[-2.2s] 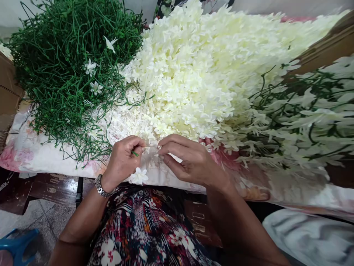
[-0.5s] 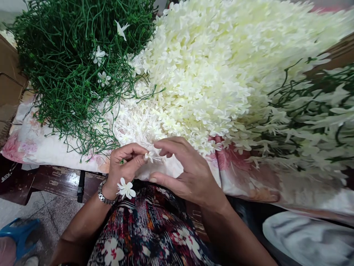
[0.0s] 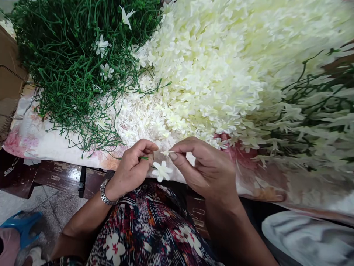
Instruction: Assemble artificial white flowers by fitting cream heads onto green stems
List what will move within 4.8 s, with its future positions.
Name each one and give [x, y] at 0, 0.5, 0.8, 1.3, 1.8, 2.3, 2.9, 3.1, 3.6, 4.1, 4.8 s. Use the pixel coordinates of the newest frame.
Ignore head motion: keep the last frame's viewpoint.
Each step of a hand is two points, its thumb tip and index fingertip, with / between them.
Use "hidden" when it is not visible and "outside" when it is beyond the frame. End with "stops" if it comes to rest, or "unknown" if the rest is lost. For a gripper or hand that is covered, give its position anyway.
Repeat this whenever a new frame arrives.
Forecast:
green stem with a white flower: [153, 166] [160, 181] [163, 175] [161, 173] [159, 171] [159, 171] [161, 166] [159, 167] [149, 176] [153, 180] [156, 186]
cream flower head: [165, 151] [162, 159] [163, 156] [165, 157] [162, 155] [163, 153] [160, 152] [158, 152] [158, 153] [160, 153] [162, 154]
left hand: [152, 157]/[159, 153] [154, 162]/[162, 160] [157, 157]/[158, 158] [157, 153]/[159, 154] [154, 152]/[156, 153] [158, 153]/[160, 154] [155, 152]/[159, 155] [155, 153]/[158, 156] [154, 150]/[156, 153] [156, 152]/[157, 154] [156, 155]/[161, 153]
right hand: [171, 156]/[171, 155] [169, 164]/[167, 163] [169, 160]/[169, 159] [173, 162]/[171, 161] [171, 160]/[166, 159] [171, 155]/[168, 158] [166, 154]/[164, 157] [165, 154]/[163, 157] [170, 160]/[169, 151] [166, 155]/[161, 156] [167, 156]/[162, 157]

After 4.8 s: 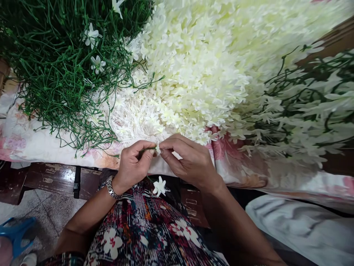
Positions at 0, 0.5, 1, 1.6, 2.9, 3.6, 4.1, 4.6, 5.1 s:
green stem with a white flower: [153, 181] [148, 184] [146, 186] [139, 183] [141, 184] [145, 184] hidden hidden hidden
left hand: [152, 150]/[157, 148] [152, 152]/[157, 155] [151, 154]/[155, 159] [150, 152]/[149, 158] [148, 152]/[149, 157] [150, 154]/[153, 158] [140, 147]/[144, 139] [144, 149]/[152, 142] [140, 150]/[148, 142]
right hand: [163, 151]/[158, 152] [168, 154]/[161, 154] [162, 154]/[159, 156] [160, 168]/[159, 137] [165, 157]/[165, 145] [159, 153]/[156, 154] unknown

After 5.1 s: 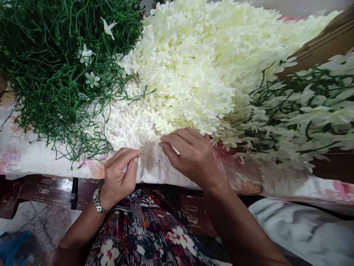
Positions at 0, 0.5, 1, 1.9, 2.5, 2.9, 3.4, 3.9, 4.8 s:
cream flower head: hidden [157, 161] [154, 165] [147, 162] [135, 161] [136, 157] [150, 159] [165, 168] [160, 164]
left hand: [135, 162]/[143, 154] [156, 160]/[155, 161] [149, 167]/[148, 171] [147, 170]/[146, 175] [130, 162]/[132, 166] [131, 160]/[130, 164] [144, 162]/[146, 166] [158, 168]/[162, 177] [159, 170]/[159, 176]
right hand: [164, 144]/[162, 144] [162, 161]/[159, 157] [156, 169]/[154, 167] [151, 162]/[153, 168] [161, 147]/[156, 144] [167, 138]/[157, 123] [172, 159]/[168, 158] [175, 161]/[171, 162] [167, 168]/[166, 166]

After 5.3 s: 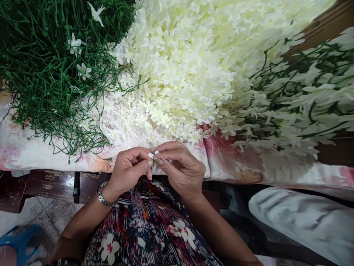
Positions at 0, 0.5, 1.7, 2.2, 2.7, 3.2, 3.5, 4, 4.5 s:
cream flower head: [152, 156] [149, 162] [159, 153] [159, 153] [159, 154] [159, 154] [161, 168] [163, 170] [160, 176]
forked green stem: hidden hidden hidden hidden [82, 146] [72, 157] [110, 161] [150, 191] [143, 185]
left hand: [155, 161]/[154, 166] [151, 162]/[150, 159] [83, 140]/[87, 137] [101, 142]/[102, 149] [81, 137]/[82, 144] [65, 146]/[66, 150] [102, 160]/[104, 164] [135, 169]/[142, 168] [143, 169]/[148, 171]
right hand: [158, 161]/[158, 159] [155, 167]/[151, 162] [164, 155]/[163, 155] [163, 156]/[161, 155] [162, 157]/[161, 156] [163, 158]/[161, 157] [160, 168]/[160, 170] [167, 173]/[164, 175] [165, 179]/[159, 177]

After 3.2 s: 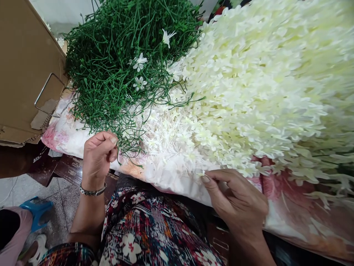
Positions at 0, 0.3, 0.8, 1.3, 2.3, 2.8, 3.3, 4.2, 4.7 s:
cream flower head: [202, 174] [207, 189] [212, 192] [207, 197] [192, 186] stops
forked green stem: [118, 151] [154, 165] [192, 209] [181, 200] [182, 188] [182, 184] [157, 205] [183, 184] [184, 184]
left hand: [116, 140]/[115, 145] [147, 162]/[146, 166] [176, 181]/[184, 182] [183, 183]/[189, 187] [184, 185]/[188, 189] [184, 185]/[188, 191] [185, 185]/[186, 188] [181, 184]/[188, 191] [180, 185]/[186, 192]
right hand: [206, 179]/[206, 178] [205, 189]/[207, 190] [217, 197]/[214, 198] [211, 202]/[206, 198] [202, 192]/[198, 190] [199, 189]/[195, 191] [193, 190]/[192, 186] [200, 191]/[195, 189] [199, 190]/[194, 189]

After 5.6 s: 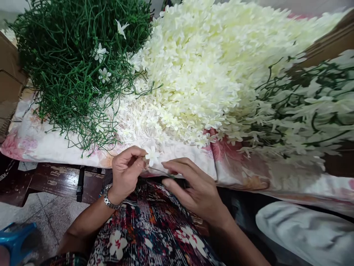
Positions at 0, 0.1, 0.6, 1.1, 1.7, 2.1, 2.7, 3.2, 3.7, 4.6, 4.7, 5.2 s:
cream flower head: [152, 156] [152, 158] [141, 165] [131, 155] [132, 155] [150, 162] [152, 154] [149, 152] [147, 153] [142, 159] [140, 158] [143, 162]
forked green stem: [155, 169] [155, 171] [148, 170] [141, 151] [140, 152] [145, 151] [151, 151] [157, 151] [156, 152] [152, 156] [150, 156] [152, 161]
cream flower head: hidden hidden hidden hidden [149, 151] [160, 160] [170, 157] [168, 154] [167, 154] [162, 159] [159, 156] [160, 161]
left hand: [147, 159]/[146, 157] [147, 162]/[145, 160] [152, 168]/[159, 166] [147, 155]/[147, 153] [146, 152]/[146, 154] [158, 164]/[163, 162] [164, 157]/[167, 156] [168, 153]/[165, 157] [166, 154]/[164, 157] [161, 161]/[161, 154] [158, 159]/[157, 149] [156, 164]/[157, 151]
right hand: [166, 182]/[163, 166] [171, 174]/[165, 169] [161, 172]/[155, 164] [169, 141]/[168, 143] [185, 148]/[181, 144] [180, 146]/[175, 144] [191, 152]/[185, 146] [174, 157]/[173, 154] [170, 161]/[171, 156] [166, 166]/[166, 158] [161, 173]/[169, 144] [162, 164]/[160, 160]

